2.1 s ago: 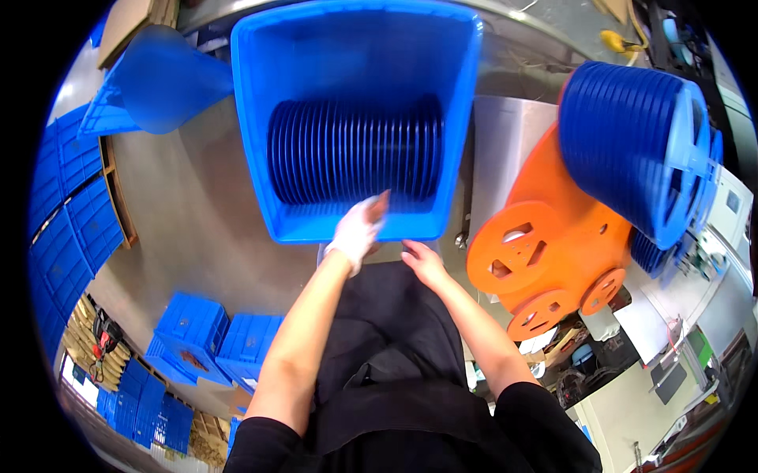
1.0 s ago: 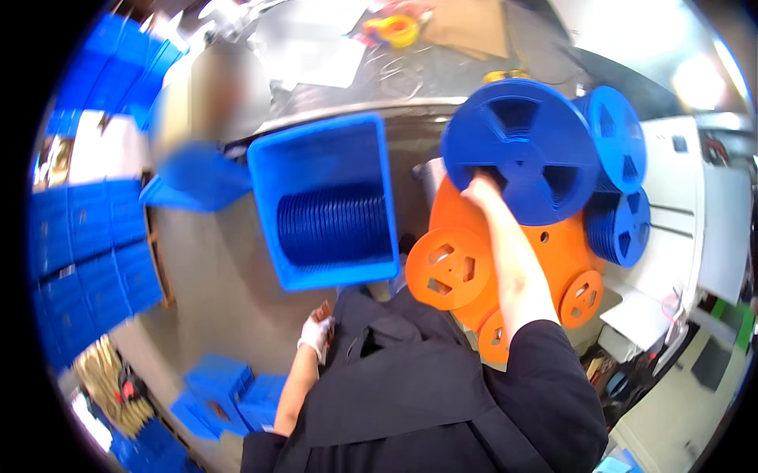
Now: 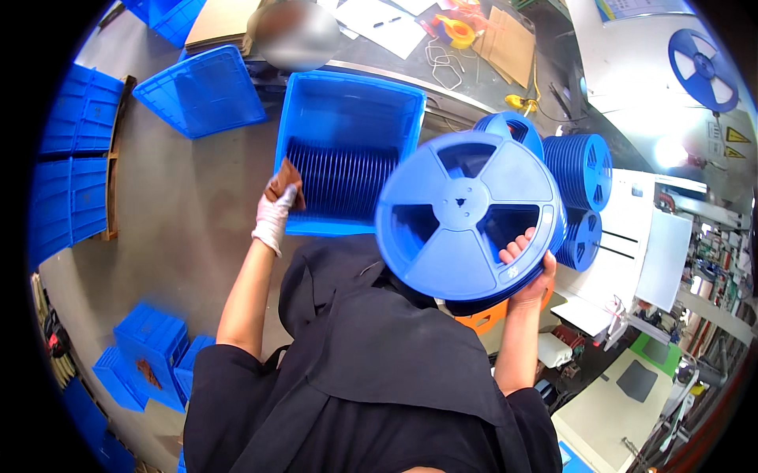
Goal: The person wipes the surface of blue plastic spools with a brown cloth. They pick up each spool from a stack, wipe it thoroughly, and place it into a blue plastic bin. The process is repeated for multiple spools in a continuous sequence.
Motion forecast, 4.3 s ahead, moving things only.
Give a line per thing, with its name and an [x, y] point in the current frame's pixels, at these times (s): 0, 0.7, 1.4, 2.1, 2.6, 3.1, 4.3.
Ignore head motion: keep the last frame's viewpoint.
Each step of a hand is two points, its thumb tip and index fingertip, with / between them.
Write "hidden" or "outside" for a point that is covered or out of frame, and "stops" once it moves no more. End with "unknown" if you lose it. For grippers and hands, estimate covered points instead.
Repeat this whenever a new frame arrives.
brown cloth: [288, 184] [404, 209] [348, 250] [296, 257] [318, 226] [364, 180] [407, 175]
stack of blue spools: [471, 222] [439, 230] [453, 234] [469, 248] [473, 255] [479, 267] [456, 229]
blue plastic spool: [467, 213] [431, 227] [440, 226] [341, 171] [358, 159] [375, 139] hidden
blue plastic spool: hidden hidden hidden [460, 241] [466, 247] [474, 258] [445, 222]
left hand: [296, 188]/[290, 177] [423, 258]/[438, 222] [355, 269]/[374, 253] [283, 228]/[291, 211] [314, 197]/[318, 187] [368, 157]/[367, 154] [443, 214]/[450, 182]
right hand: [547, 250]/[529, 234] [507, 292]/[485, 274] [534, 253]/[508, 233] [526, 276]/[510, 257] [521, 287]/[508, 268] [514, 305]/[505, 287] [508, 285]/[486, 269]

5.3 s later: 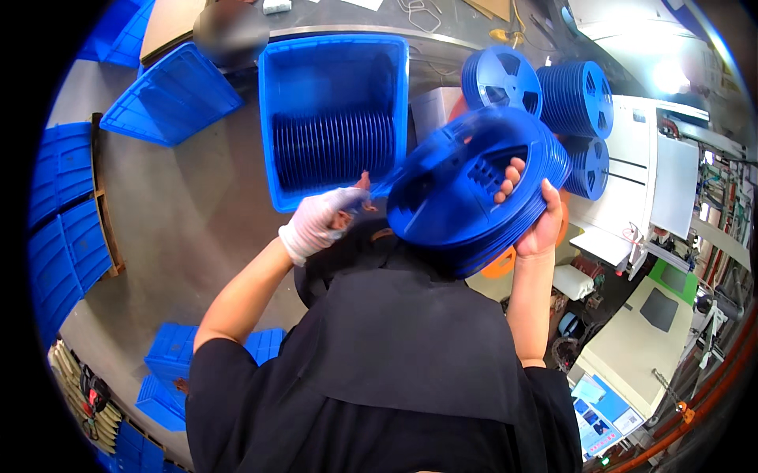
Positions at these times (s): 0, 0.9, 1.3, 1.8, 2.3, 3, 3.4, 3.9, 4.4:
brown cloth: [353, 207] [312, 190] [339, 142] [356, 136] [354, 133] [450, 187] [327, 169] [318, 148] [319, 165]
stack of blue spools: [483, 199] [494, 196] [501, 199] [505, 208] [512, 195] [473, 191] [498, 171] [533, 142] [518, 160]
blue plastic spool: [456, 171] [364, 113] [352, 98] [367, 101] hidden hidden hidden hidden hidden
blue plastic spool: hidden [485, 186] [492, 191] [498, 199] [511, 192] [472, 189] [502, 168] [532, 149] [519, 160]
left hand: [351, 217]/[365, 199] [313, 162]/[317, 153] [345, 117]/[343, 117] [365, 117]/[361, 112] [357, 120]/[352, 102] [453, 217]/[473, 185] [334, 175]/[339, 151] [312, 155]/[310, 126] [314, 172]/[309, 144]
right hand: [548, 180]/[517, 161] [543, 216]/[524, 196] [540, 226]/[524, 207] [535, 239]/[522, 222] [571, 269]/[557, 259] [547, 262]/[528, 250] [593, 272]/[578, 261] [608, 343]/[585, 331] [626, 314]/[609, 300]

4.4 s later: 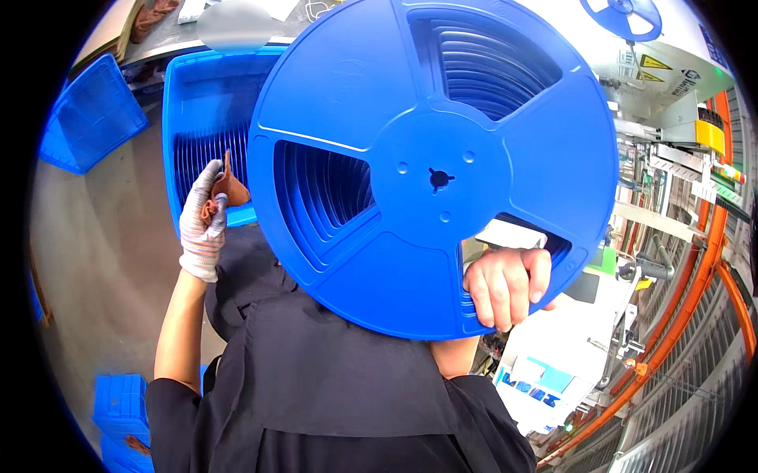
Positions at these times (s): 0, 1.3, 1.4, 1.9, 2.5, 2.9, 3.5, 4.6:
brown cloth: [226, 189] [299, 248] [277, 249] [257, 243] [260, 173] [286, 144] [307, 128] [287, 260]
stack of blue spools: [436, 175] [437, 225] [429, 235] [417, 239] [426, 229] [438, 226] [439, 203] [410, 233]
blue plastic spool: [437, 175] [379, 152] [350, 139] [314, 140] [259, 127] [282, 100] hidden hidden
blue plastic spool: hidden [429, 214] [424, 223] [411, 230] [421, 219] [431, 218] [438, 197] [374, 201]
left hand: [222, 198]/[216, 167] [287, 223]/[289, 209] [268, 217]/[270, 205] [244, 205]/[247, 196] [249, 147]/[248, 147] [280, 124]/[277, 124] [310, 109]/[308, 105] [289, 253]/[305, 234]
right hand: [560, 308]/[541, 299] [497, 226]/[482, 208] [482, 235]/[468, 221] [462, 245]/[449, 231] [456, 251]/[443, 236] [460, 256]/[448, 242] [503, 253]/[485, 243] [472, 218]/[448, 202]

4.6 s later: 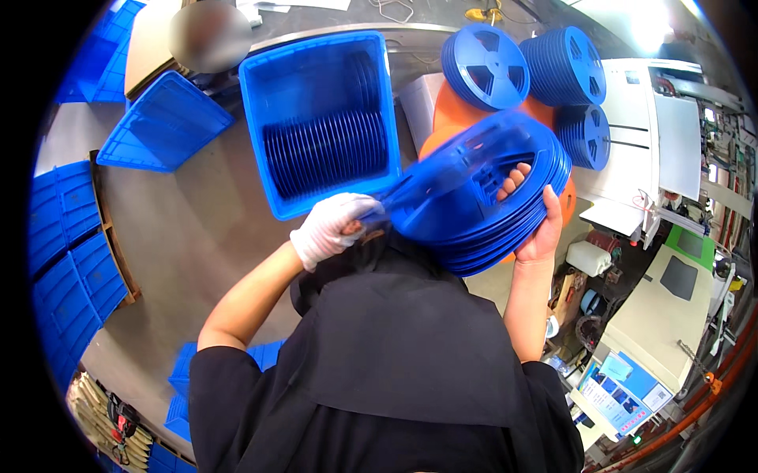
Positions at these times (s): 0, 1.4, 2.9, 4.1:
brown cloth: [361, 229] [394, 219] [323, 154] [498, 163]
stack of blue spools: [486, 201] [492, 207] [514, 195] [466, 165]
blue plastic spool: [448, 169] [346, 148] [327, 101] hidden
blue plastic spool: hidden [485, 199] [508, 188] [463, 164]
left hand: [364, 223]/[378, 204] [396, 221]/[383, 211] [321, 129]/[321, 129] [514, 210]/[530, 190]
right hand: [550, 184]/[525, 167] [542, 221]/[529, 205] [551, 216]/[542, 204] [563, 223]/[531, 224]

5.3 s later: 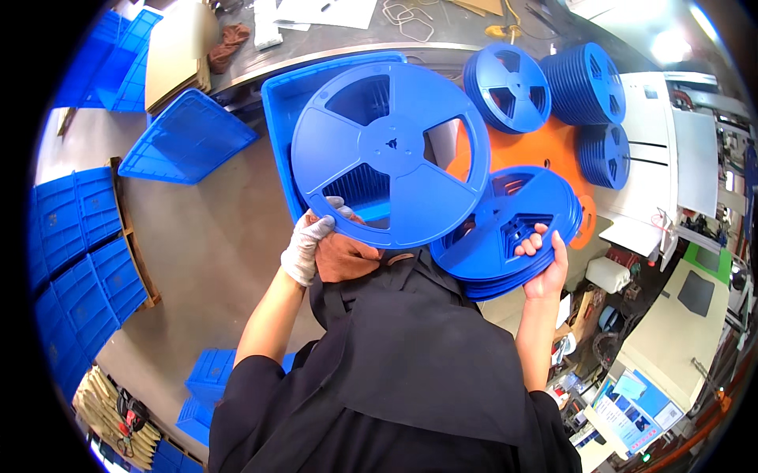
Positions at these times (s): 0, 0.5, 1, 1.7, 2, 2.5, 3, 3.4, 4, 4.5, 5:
brown cloth: [345, 254] [349, 226] [370, 164] [403, 147] [493, 173] [368, 202] [360, 210] [379, 209] [341, 236] [340, 185] [371, 166]
stack of blue spools: [509, 233] [513, 231] [528, 236] [523, 197] [469, 193] [467, 203] [465, 189] [495, 215] [507, 225] [520, 233] [534, 232]
blue plastic spool: [391, 153] [374, 139] [365, 119] hidden hidden hidden hidden hidden hidden hidden hidden
blue plastic spool: [505, 221] [509, 222] [525, 228] [522, 193] [462, 191] [464, 198] [460, 188] [459, 194] [388, 157] [339, 136] [371, 127]
blue plastic spool: hidden hidden hidden hidden hidden hidden hidden hidden [501, 219] [516, 226] [530, 226]
left hand: [334, 220]/[339, 202] [341, 190]/[340, 179] [363, 140]/[362, 140] [399, 131]/[390, 114] [511, 241]/[535, 201] [382, 260]/[403, 233] [380, 258]/[396, 251] [372, 247]/[387, 234] [326, 213]/[334, 194] [337, 153]/[334, 143] [369, 141]/[367, 135]
right hand: [557, 233]/[540, 226] [557, 243]/[543, 235] [564, 253]/[552, 246] [588, 250]/[571, 246] [548, 241]/[528, 241] [556, 221]/[538, 219] [561, 267]/[537, 263] [544, 186]/[508, 167] [542, 234]/[527, 222] [547, 248]/[536, 238] [554, 252]/[545, 243]

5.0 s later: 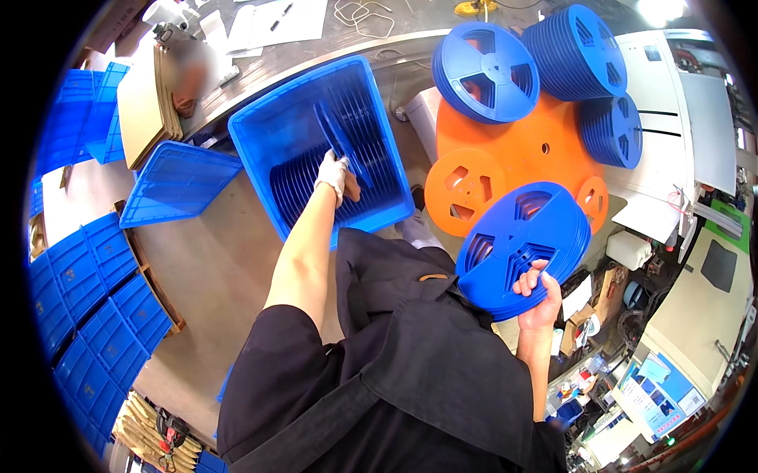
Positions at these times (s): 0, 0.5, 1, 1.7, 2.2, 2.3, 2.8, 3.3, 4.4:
brown cloth: [351, 186] [359, 262] [273, 233] [341, 260] [358, 280] [346, 266] [338, 220] [331, 158] [329, 160]
stack of blue spools: [523, 251] [488, 237] [430, 215] [402, 252] [507, 260] [517, 257] [495, 247] [520, 244] [453, 220]
blue plastic spool: [519, 245] [480, 233] [429, 213] [397, 246] [379, 218] [378, 215] [350, 193] [322, 142] hidden
left hand: [344, 160]/[342, 153] [357, 263]/[358, 261] [245, 224]/[256, 219] [353, 310]/[369, 284] [321, 276]/[327, 247] [307, 267]/[317, 236] [308, 220]/[306, 204] [321, 153]/[312, 148] [334, 196]/[330, 160]
right hand: [547, 274]/[537, 262] [511, 270]/[503, 257] [541, 313]/[526, 298] [532, 300]/[515, 287] [540, 250]/[517, 228] [542, 255]/[524, 235] [536, 254]/[521, 241] [541, 265]/[532, 252] [564, 270]/[533, 265]

